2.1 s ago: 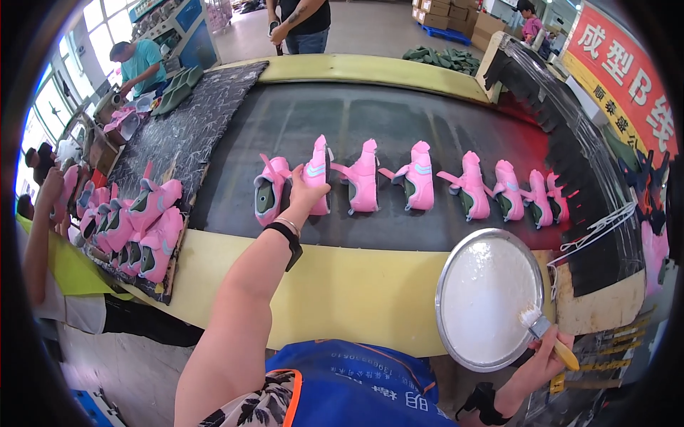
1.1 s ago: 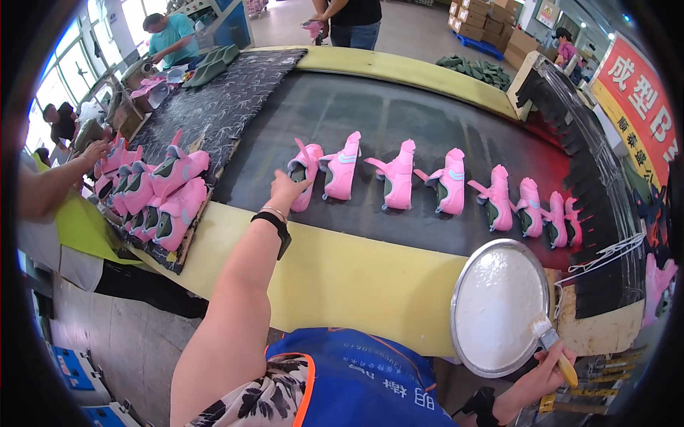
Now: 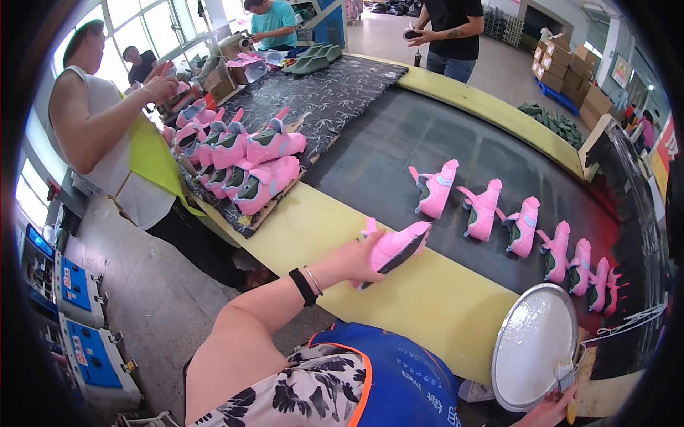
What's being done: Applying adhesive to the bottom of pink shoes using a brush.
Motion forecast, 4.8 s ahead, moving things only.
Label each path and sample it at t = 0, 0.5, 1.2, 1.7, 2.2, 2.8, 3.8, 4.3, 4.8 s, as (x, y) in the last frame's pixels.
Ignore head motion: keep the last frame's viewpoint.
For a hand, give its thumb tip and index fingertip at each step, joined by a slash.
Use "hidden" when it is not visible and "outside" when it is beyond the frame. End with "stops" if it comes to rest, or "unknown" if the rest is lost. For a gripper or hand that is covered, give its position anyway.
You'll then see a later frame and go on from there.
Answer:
yellow-handled glue brush: (568, 386) (565, 389) (555, 392) (553, 387) (552, 383) (546, 376) (554, 387) (558, 375) (578, 393)
pink shoe: (393, 251) (410, 286) (476, 264) (476, 270) (481, 285) (476, 297) (492, 318) (534, 358) (544, 364)
left hand: (381, 281)/(381, 232) (400, 299)/(404, 266) (454, 278)/(476, 290) (455, 292)/(478, 287) (456, 301)/(478, 281) (454, 314)/(476, 289) (477, 338)/(493, 310) (528, 365)/(526, 341) (548, 366)/(539, 350)
right hand: (565, 387)/(576, 379) (555, 394)/(571, 381) (547, 395)/(560, 386) (545, 395)/(557, 380) (543, 391)/(555, 379) (551, 375)/(551, 373) (553, 375)/(554, 373) (553, 373)/(558, 373) (573, 386)/(586, 379)

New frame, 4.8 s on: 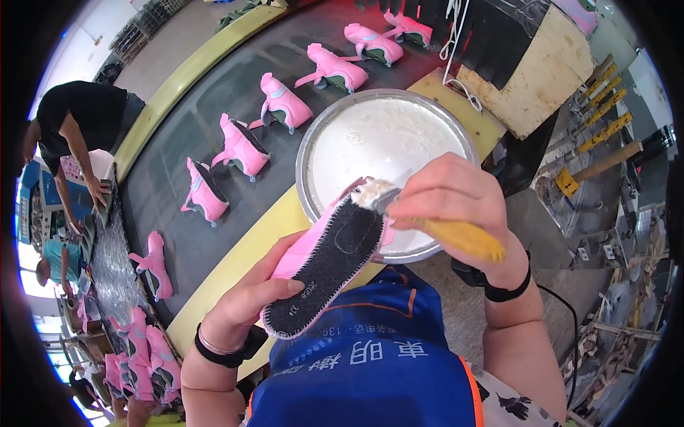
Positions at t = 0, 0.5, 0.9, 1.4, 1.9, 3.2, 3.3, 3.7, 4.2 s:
yellow-handled glue brush: (425, 219) (433, 193) (425, 191) (428, 191) (408, 179) (380, 163) (360, 148) (335, 178) (343, 239)
pink shoe: (324, 259) (339, 260) (326, 282) (315, 293) (306, 321) (245, 247) (242, 240) (231, 224) hidden
left hand: (300, 286)/(319, 238) (300, 292)/(324, 247) (292, 310)/(317, 250) (294, 320)/(303, 243) (287, 335)/(308, 258) (278, 295)/(255, 222) (278, 295)/(256, 219) (277, 278)/(248, 208) unknown
right hand: (404, 221)/(401, 200) (410, 205)/(409, 187) (404, 194)/(413, 189) (396, 181)/(411, 186) (382, 172)/(396, 175) (334, 175)/(358, 161) (323, 163)/(345, 146) (301, 191)/(323, 180) (290, 236)/(314, 227)

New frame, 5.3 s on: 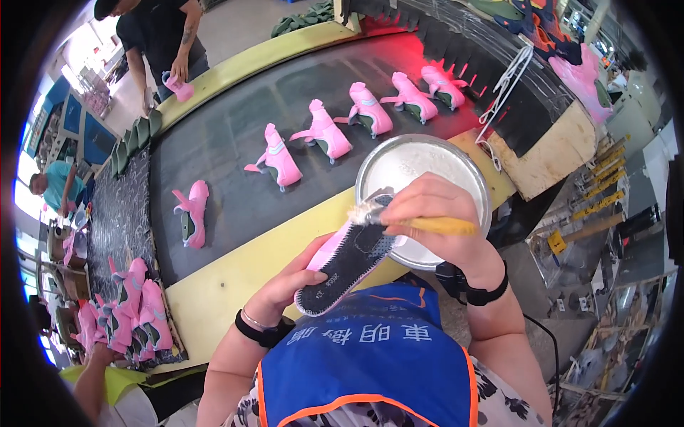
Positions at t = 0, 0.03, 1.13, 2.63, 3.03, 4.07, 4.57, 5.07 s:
yellow-handled glue brush: (411, 221) (405, 222) (510, 168) (475, 193) (463, 172) (458, 182) (440, 208) (447, 205)
pink shoe: (344, 256) (342, 256) (239, 183) (253, 168) stops
pink shoe: (193, 213) (193, 213) (193, 213) (248, 253) (233, 282) (246, 259) stops
pink shoe: (153, 315) (153, 315) (153, 315) (153, 315) (153, 315) (207, 295) (227, 250) (349, 249)
left hand: (321, 276)/(342, 235) (322, 276)/(341, 235) (254, 188)/(223, 185) (257, 277)/(221, 264) (231, 295)/(199, 284) (228, 310)/(191, 299) (220, 290)/(235, 259) (324, 261)/(339, 235)
right hand: (390, 226)/(390, 209) (387, 228)/(386, 212) (515, 164)/(514, 160) (474, 183)/(472, 178) (466, 163)/(464, 158) (461, 173)/(460, 168) (435, 207)/(440, 201) (442, 206)/(447, 201)

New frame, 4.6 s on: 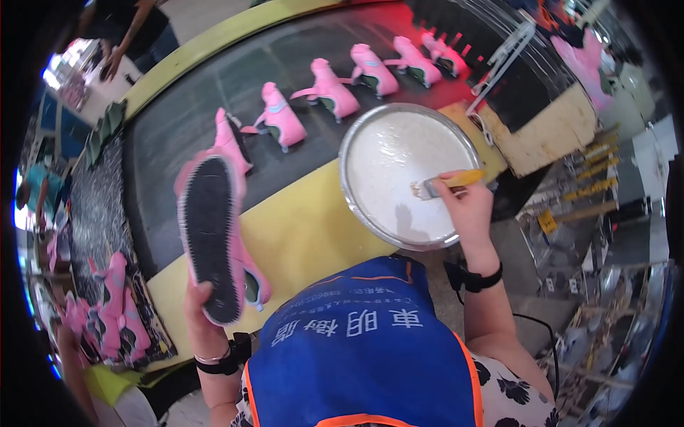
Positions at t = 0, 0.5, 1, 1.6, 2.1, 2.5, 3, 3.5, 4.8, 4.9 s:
yellow-handled glue brush: (447, 184) (455, 181) (449, 199) (453, 185) (449, 181) (445, 190) (435, 192) (441, 194) (506, 172) (504, 174)
pink shoe: (211, 235) (357, 228) (388, 224) (376, 224) (369, 225) (360, 219) (353, 213) (356, 207) (213, 152) (216, 149)
left hand: (205, 282)/(220, 243) (324, 245)/(338, 213) (360, 239)/(365, 213) (341, 255)/(350, 211) (341, 265)/(341, 206) (338, 264)/(333, 199) (336, 257)/(330, 193) (340, 250)/(330, 188) (217, 162)/(201, 159) (202, 181)/(195, 179)
right hand: (441, 182)/(446, 177) (449, 182)/(455, 177) (435, 204)/(442, 189) (438, 181)/(446, 182) (432, 170)/(440, 180) (429, 181)/(437, 192) (418, 183)/(429, 194) (420, 185)/(431, 198) (506, 160)/(507, 170) (503, 163)/(505, 171)

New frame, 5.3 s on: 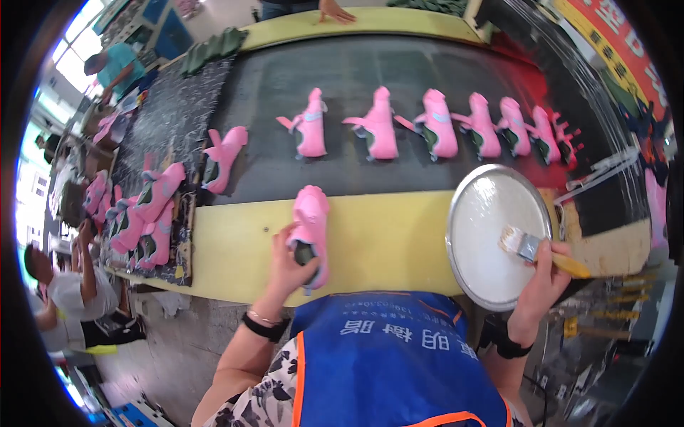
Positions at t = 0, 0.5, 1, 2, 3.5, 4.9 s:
yellow-handled glue brush: (543, 252) (503, 252) (526, 254) (510, 265) (507, 263) (486, 249)
pink shoe: (309, 235) (277, 224) (449, 261) (509, 276) (465, 241) (426, 257)
left hand: (315, 260)/(290, 225) (264, 242)/(246, 212) (368, 273)/(384, 230) (432, 271)/(439, 255) (407, 268)/(418, 204) (388, 280)/(403, 218)
right hand: (545, 242)/(545, 248) (495, 249)/(503, 249) (519, 249)/(524, 246) (499, 259)/(511, 255) (496, 245)/(500, 255) (472, 231)/(479, 247)

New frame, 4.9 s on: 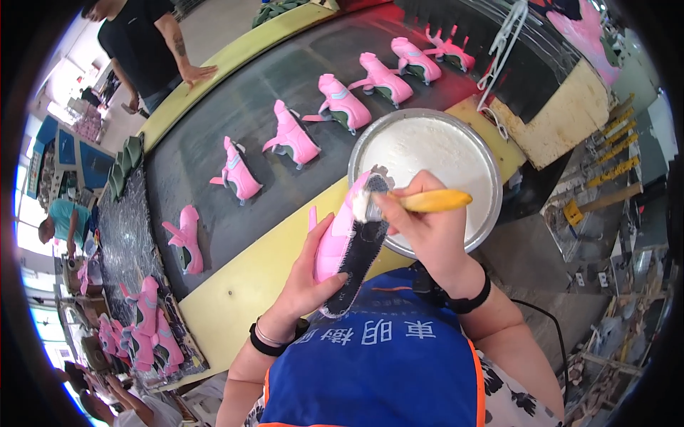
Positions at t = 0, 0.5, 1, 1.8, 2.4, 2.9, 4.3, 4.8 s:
yellow-handled glue brush: (408, 203) (378, 207) (473, 140) (490, 158) (452, 155) (428, 157) (478, 182) (478, 195)
pink shoe: (352, 243) (329, 241) (254, 222) (215, 198) stops
pink shoe: (187, 239) (187, 239) (187, 239) (188, 240) (191, 277) (285, 290) stops
pink shoe: (167, 344) (167, 344) (167, 344) (167, 344) (167, 344) (168, 334) (215, 317) (215, 317)
left hand: (344, 277)/(331, 216) (330, 276)/(311, 219) (266, 243)/(240, 221) (214, 209)/(192, 214) (215, 279)/(203, 286) (178, 333)/(164, 348) (273, 293)/(261, 279) (193, 268)/(191, 254)
right hand: (381, 195)/(401, 205) (356, 199)/(373, 206) (475, 126)/(478, 138) (492, 142)/(495, 152) (452, 134)/(455, 149) (422, 136)/(431, 152) (485, 169)/(486, 174) (485, 183)/(487, 192)

